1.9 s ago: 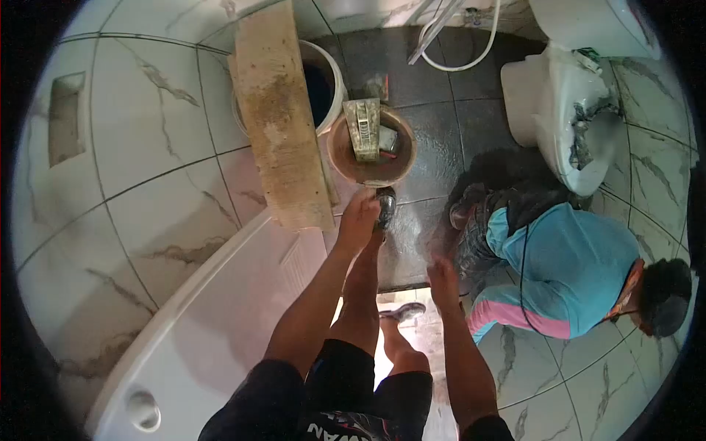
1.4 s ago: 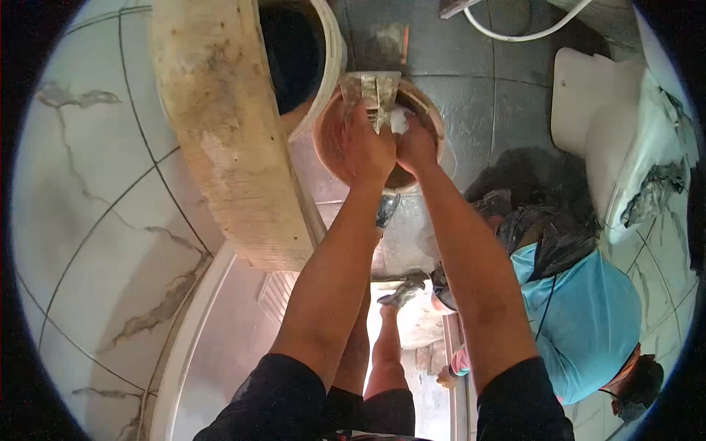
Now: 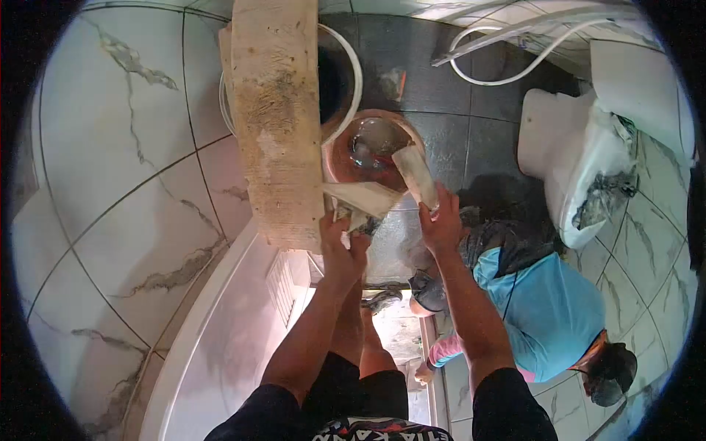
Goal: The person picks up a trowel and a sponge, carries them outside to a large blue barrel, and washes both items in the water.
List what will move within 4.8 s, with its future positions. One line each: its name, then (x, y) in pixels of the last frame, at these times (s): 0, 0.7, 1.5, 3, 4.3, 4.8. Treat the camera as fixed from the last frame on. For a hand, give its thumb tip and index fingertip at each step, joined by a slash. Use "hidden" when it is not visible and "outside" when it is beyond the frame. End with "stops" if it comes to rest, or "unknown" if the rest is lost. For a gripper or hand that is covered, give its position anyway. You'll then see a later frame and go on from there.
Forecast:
flat plastering trowel: (357, 202) (345, 229) (468, 438) outside (363, 430) (356, 424)
pale rectangular sponge: (416, 176) (426, 212) (470, 440) outside outside (305, 435)
left hand: (356, 231)/(346, 216) (344, 275)/(332, 272) outside outside (361, 436)/(364, 437) (354, 430)/(357, 431)
right hand: (421, 206)/(440, 182) (433, 250)/(440, 235) outside outside outside (307, 440)/(307, 437)

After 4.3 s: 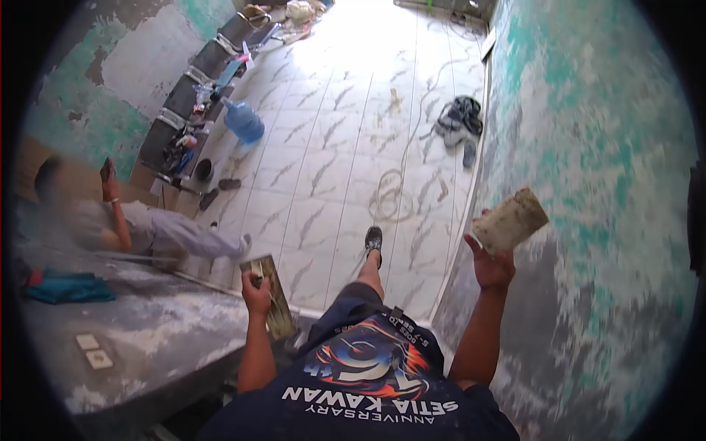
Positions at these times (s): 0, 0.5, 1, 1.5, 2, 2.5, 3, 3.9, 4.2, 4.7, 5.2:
flat plastering trowel: (269, 295) (332, 113) (351, 102) (347, 35) (344, 6) outside outside outside outside outside outside
pale rectangular sponge: (510, 222) (497, 84) (443, 14) (443, 45) (416, 4) outside outside outside outside outside outside
left hand: (266, 279)/(256, 275) (331, 107)/(323, 104) (349, 98)/(337, 97) (345, 32)/(337, 32) (345, 4)/(341, 6) outside/(335, 0) outside outside outside outside outside
right hand: (499, 252)/(500, 214) (501, 90)/(495, 86) (441, 17)/(443, 18) (437, 42)/(442, 50) (412, 2)/(420, 6) outside outside outside outside outside outside

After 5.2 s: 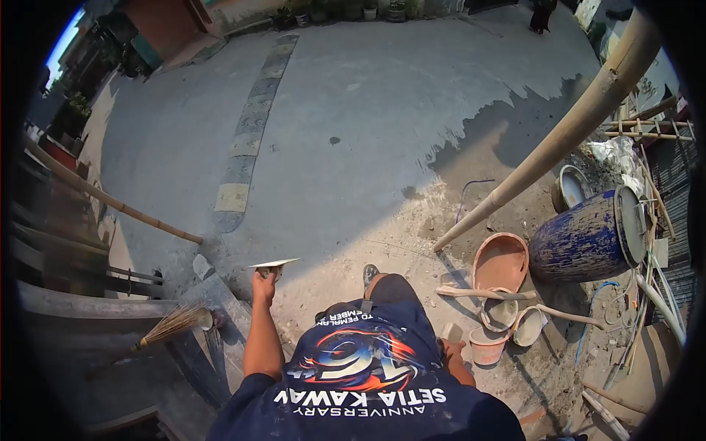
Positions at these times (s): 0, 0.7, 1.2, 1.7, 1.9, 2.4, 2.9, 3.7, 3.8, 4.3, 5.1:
flat plastering trowel: (274, 266) (360, 99) (569, 114) (645, 188) (640, 209) (633, 225) (631, 228) (631, 230) (631, 230) (626, 231) (629, 223)
pale rectangular sponge: (452, 337) (483, 185) (579, 199) (635, 217) (633, 223) (629, 236) (631, 233) (641, 234) (641, 234) (632, 233) (632, 228)
left hand: (275, 272)/(271, 267) (365, 106)/(361, 104) (561, 121)/(560, 120) (640, 190)/(642, 191) (637, 208)/(639, 211) (628, 223)/(632, 227) (627, 226)/(629, 230) (627, 228)/(632, 231) (626, 227)/(631, 230) (622, 225)/(624, 232) (628, 222)/(629, 227)
right hand: (441, 333)/(456, 330) (478, 175)/(490, 197) (576, 190)/(580, 212) (630, 212)/(640, 227) (628, 220)/(636, 235) (623, 229)/(632, 243) (624, 227)/(635, 241) (634, 228)/(646, 240) (634, 227)/(646, 240) (635, 226)/(629, 245) (631, 226)/(634, 239)

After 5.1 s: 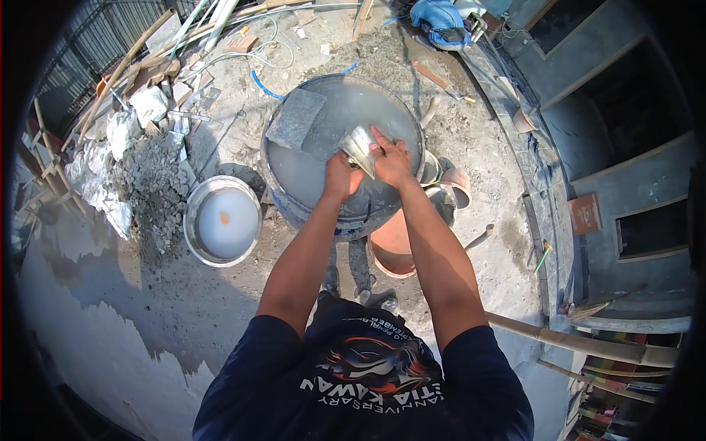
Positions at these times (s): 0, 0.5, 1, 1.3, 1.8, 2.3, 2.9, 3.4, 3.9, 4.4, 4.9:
flat plastering trowel: (359, 155) (362, 162) (345, 149) (344, 138) hidden hidden hidden hidden hidden hidden hidden
pale rectangular sponge: (363, 143) (381, 154) (370, 157) (361, 147) (359, 148) (356, 149) (353, 141) (352, 139) (349, 123) (351, 115) (364, 128)
left hand: (369, 162)/(361, 150) (375, 174)/(367, 147) (367, 154)/(351, 141) (367, 144)/(343, 123) (352, 127)/(337, 130) (344, 121)/(345, 130) (346, 117)/(340, 118) (351, 123)/(343, 120) (348, 117)/(341, 118) (357, 111)/(346, 108) (370, 121)/(354, 100)
right hand: (370, 150)/(379, 128) (388, 132)/(396, 141) (369, 135)/(383, 142) (376, 128)/(381, 128) (349, 133)/(363, 132) (344, 123)/(359, 114) (366, 115)/(369, 116) (382, 130)/(381, 130) (355, 126)/(366, 113) (368, 112)/(370, 118) (373, 117)/(382, 126)

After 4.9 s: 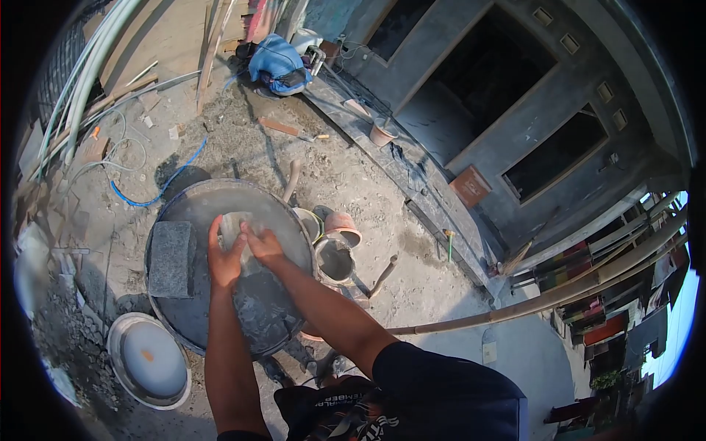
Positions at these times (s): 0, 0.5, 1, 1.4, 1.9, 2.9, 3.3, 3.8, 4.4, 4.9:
pale rectangular sponge: (238, 236) (240, 236) (236, 239) (245, 247) (234, 241) (226, 244) (226, 246) (229, 248) (233, 251) (240, 245)
left hand: (243, 235)/(218, 215) (233, 234)/(221, 221) (239, 238)/(222, 226) (233, 235)/(230, 231) (224, 231)/(216, 232) (224, 232)/(209, 223) (227, 234)/(213, 223) (218, 230)/(210, 228) (220, 230)/(220, 228) (208, 232)/(201, 221)
right hand: (243, 223)/(254, 224) (253, 220)/(255, 223) (244, 224)/(239, 226) (246, 229)/(240, 230) (241, 235)/(238, 227) (240, 237)/(233, 238) (230, 243)/(231, 234) (239, 233)/(231, 239) (238, 231)/(235, 221) (247, 220)/(250, 216)

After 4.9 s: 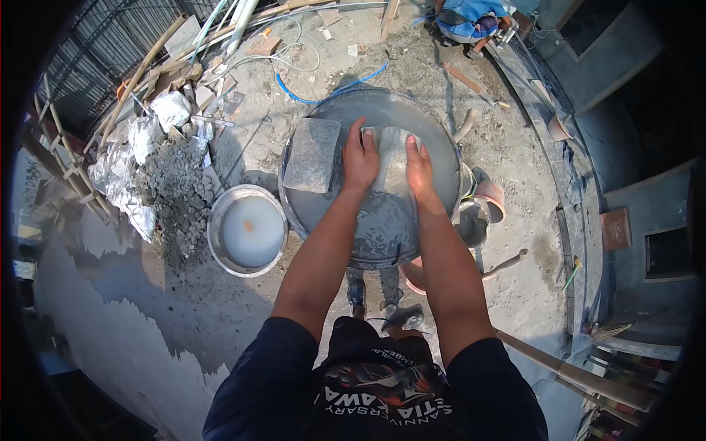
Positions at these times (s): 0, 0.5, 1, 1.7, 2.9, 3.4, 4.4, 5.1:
flat plastering trowel: (368, 135) (367, 134) (376, 145) (372, 158) (331, 155) (328, 163) (363, 203) hidden
pale rectangular sponge: (395, 158) (390, 145) (398, 142) (408, 132) (368, 145) (411, 116) (419, 170) (401, 180)
left hand: (369, 130)/(365, 119) (367, 127)/(371, 128) (367, 130)/(372, 127) (349, 141)/(356, 138) (277, 157)/(298, 146) (250, 180)/(277, 161) (368, 204)/(352, 166) (381, 209)/(382, 173)
right hand: (411, 137)/(415, 137) (380, 155)/(402, 129) (391, 136)/(412, 116) (404, 132)/(427, 119) (371, 149)/(390, 119) (401, 123)/(426, 103) (443, 152)/(416, 146) (422, 154)/(396, 155)

